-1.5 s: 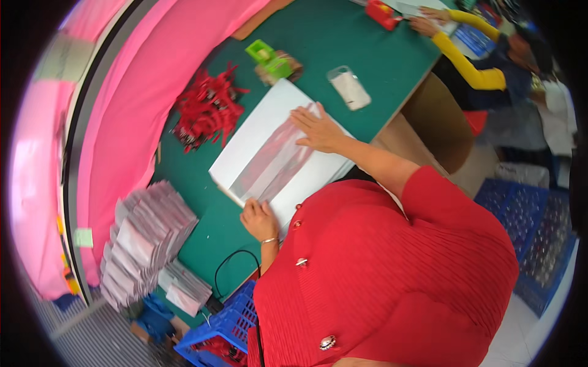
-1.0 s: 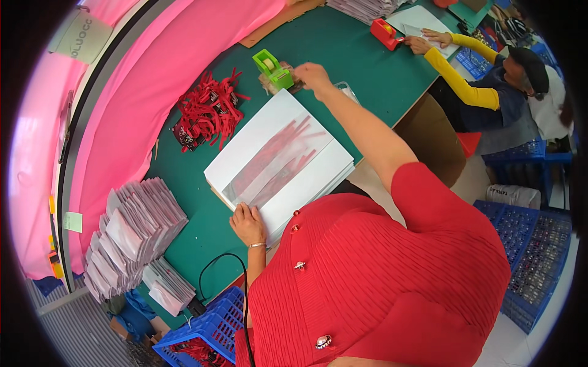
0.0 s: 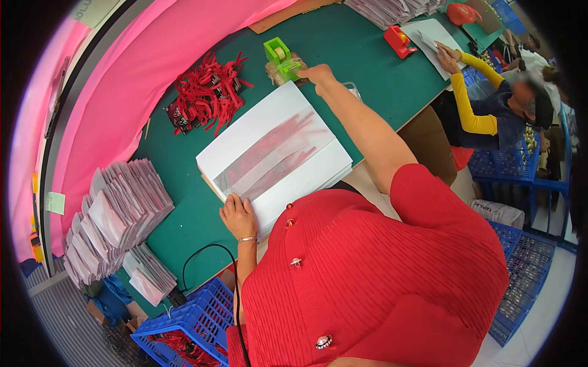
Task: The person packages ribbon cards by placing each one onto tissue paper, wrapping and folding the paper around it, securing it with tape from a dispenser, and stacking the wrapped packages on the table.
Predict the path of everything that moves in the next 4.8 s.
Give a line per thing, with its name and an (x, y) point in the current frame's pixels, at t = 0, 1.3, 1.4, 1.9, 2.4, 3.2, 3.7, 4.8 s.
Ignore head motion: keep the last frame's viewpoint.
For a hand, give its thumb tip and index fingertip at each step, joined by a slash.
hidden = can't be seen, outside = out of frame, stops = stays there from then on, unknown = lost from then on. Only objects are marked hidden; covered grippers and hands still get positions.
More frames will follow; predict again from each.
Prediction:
tissue-wrapped ribbon card package: (270, 158) (282, 153) (277, 152) (281, 156) (270, 162) (272, 160) (255, 174) (257, 176)
left hand: (246, 200)/(235, 194) (256, 186)/(247, 172) (256, 187)/(251, 170) (261, 185)/(251, 166) (257, 190)/(245, 173) (272, 180)/(267, 167) (283, 170)/(275, 150) (250, 179)/(241, 165)
right hand: (293, 71)/(301, 72) (266, 170)/(266, 164) (254, 177)/(255, 175) (269, 165)/(268, 167) (283, 171)/(285, 171) (310, 132)/(315, 124) (293, 139)/(290, 132) (253, 183)/(244, 161)

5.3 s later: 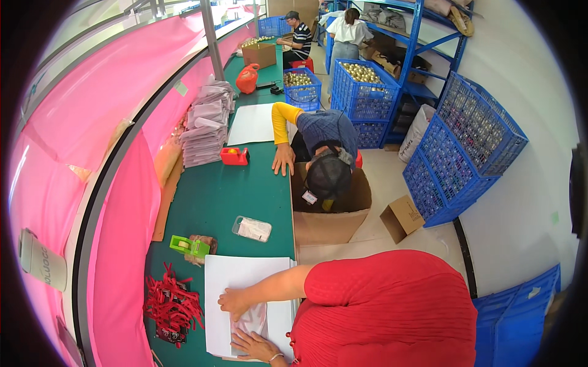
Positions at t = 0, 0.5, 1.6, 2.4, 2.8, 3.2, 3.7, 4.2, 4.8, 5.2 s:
tissue-wrapped ribbon card package: (249, 323) (250, 327) outside outside stops
black card with red ribbons: hidden hidden hidden hidden (168, 311) (171, 313) (161, 319) (198, 335) (204, 319) (223, 301)
right hand: (237, 321)/(227, 310) (239, 323)/(234, 316) outside outside (177, 302)/(179, 304) (170, 293)/(172, 293) (176, 292)/(179, 293) (232, 308)/(237, 308) (200, 300)/(203, 300) (279, 201)/(277, 195)

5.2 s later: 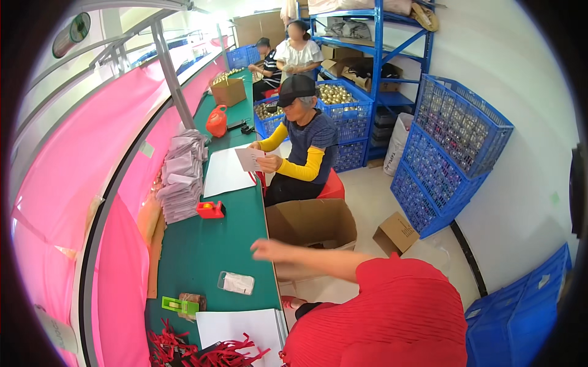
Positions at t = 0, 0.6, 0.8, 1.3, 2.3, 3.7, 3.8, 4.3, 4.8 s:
black card with red ribbons: (213, 358) (220, 364) (219, 360) (216, 350) (207, 345) (236, 360) outside outside outside
left hand: outside outside outside (195, 364)/(190, 363) (188, 352)/(184, 348) outside outside outside outside
right hand: (254, 256)/(252, 250) (347, 136)/(350, 122) (346, 134)/(348, 120) (353, 136)/(355, 123) (217, 325)/(186, 282) (257, 364)/outside outside outside (233, 279)/(236, 266)

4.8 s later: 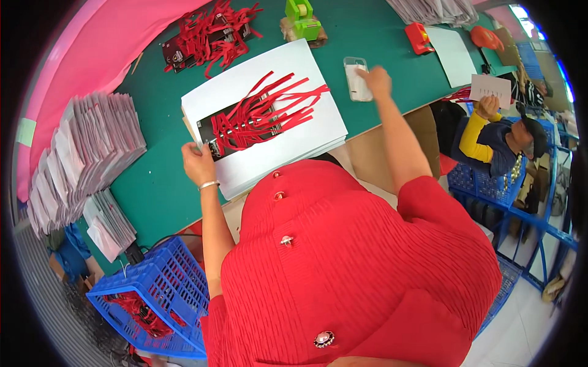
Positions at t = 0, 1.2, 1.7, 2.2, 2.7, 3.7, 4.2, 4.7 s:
white tissue paper sheet: (265, 124) (265, 138) (261, 124) (263, 121) (269, 120) (264, 122) (259, 113) (263, 112)
left hand: (205, 146)/(196, 146) (239, 179)/(224, 152) (209, 145)/(206, 153) (209, 143)/(206, 145) (209, 143)/(207, 146) (200, 103)/(191, 110) (216, 144)/(215, 143) (215, 145)/(215, 144)
right hand: (355, 74)/(370, 74) (274, 128)/(279, 127) (311, 103)/(311, 100) (313, 89)/(324, 91) (242, 125)/(234, 116) (243, 128)/(236, 114) (266, 117)/(269, 98) (338, 90)/(336, 83)

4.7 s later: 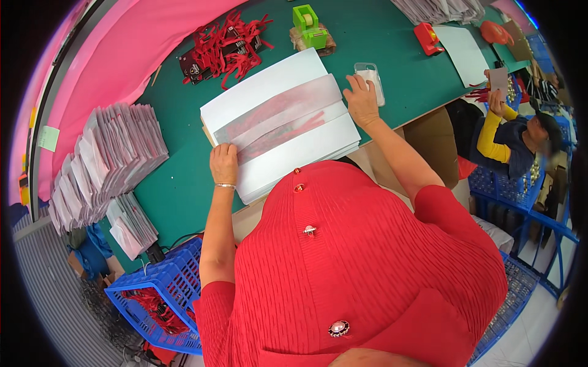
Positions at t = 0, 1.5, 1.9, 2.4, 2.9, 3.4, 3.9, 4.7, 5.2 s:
white tissue paper sheet: (279, 119) (280, 119) (279, 119) (278, 120) (270, 124) (278, 120) (281, 120) (283, 117) (264, 127)
left hand: (233, 151)/(233, 151) (247, 158)/(234, 149) (247, 158)/(233, 149) (247, 159)/(233, 150) (248, 159)/(233, 151) (254, 150)/(245, 135) (270, 144)/(266, 125) (273, 147)/(273, 130) (289, 148)/(285, 125)
right hand: (349, 96)/(348, 89) (321, 24)/(325, 25) (310, 23)/(314, 25) (318, 43)/(327, 47) (287, 95)/(291, 95) (270, 130)/(273, 132) (280, 123)/(277, 131) (326, 103)/(335, 104) (297, 111)/(298, 101)

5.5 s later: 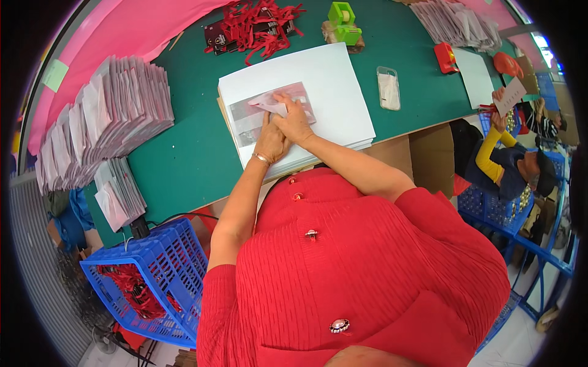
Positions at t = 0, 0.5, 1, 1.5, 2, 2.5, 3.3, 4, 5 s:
white tissue paper sheet: (273, 112) (273, 111) (270, 111) (270, 115) (261, 115) (174, 118) (82, 126) (79, 110) hidden
black card with red ribbons: (246, 30) (246, 30) (246, 30) (246, 30) (246, 30) (246, 30) (246, 30) (246, 30) (241, 11)
left hand: (292, 131)/(294, 120) (248, 114)/(243, 107) (263, 131)/(260, 113) (261, 140)/(263, 141) (251, 122)/(246, 120) (135, 139)/(147, 123) (192, 218)/(200, 205) (202, 99)/(213, 97) (196, 15)/(193, 18)
right hand: (272, 117)/(275, 98) (265, 139)/(267, 102) (269, 123)/(262, 100) (270, 124)/(263, 101) (262, 100)/(262, 83) (175, 84)/(179, 88) (85, 95)/(86, 98) (291, 99)/(288, 85) (281, 107)/(279, 93)

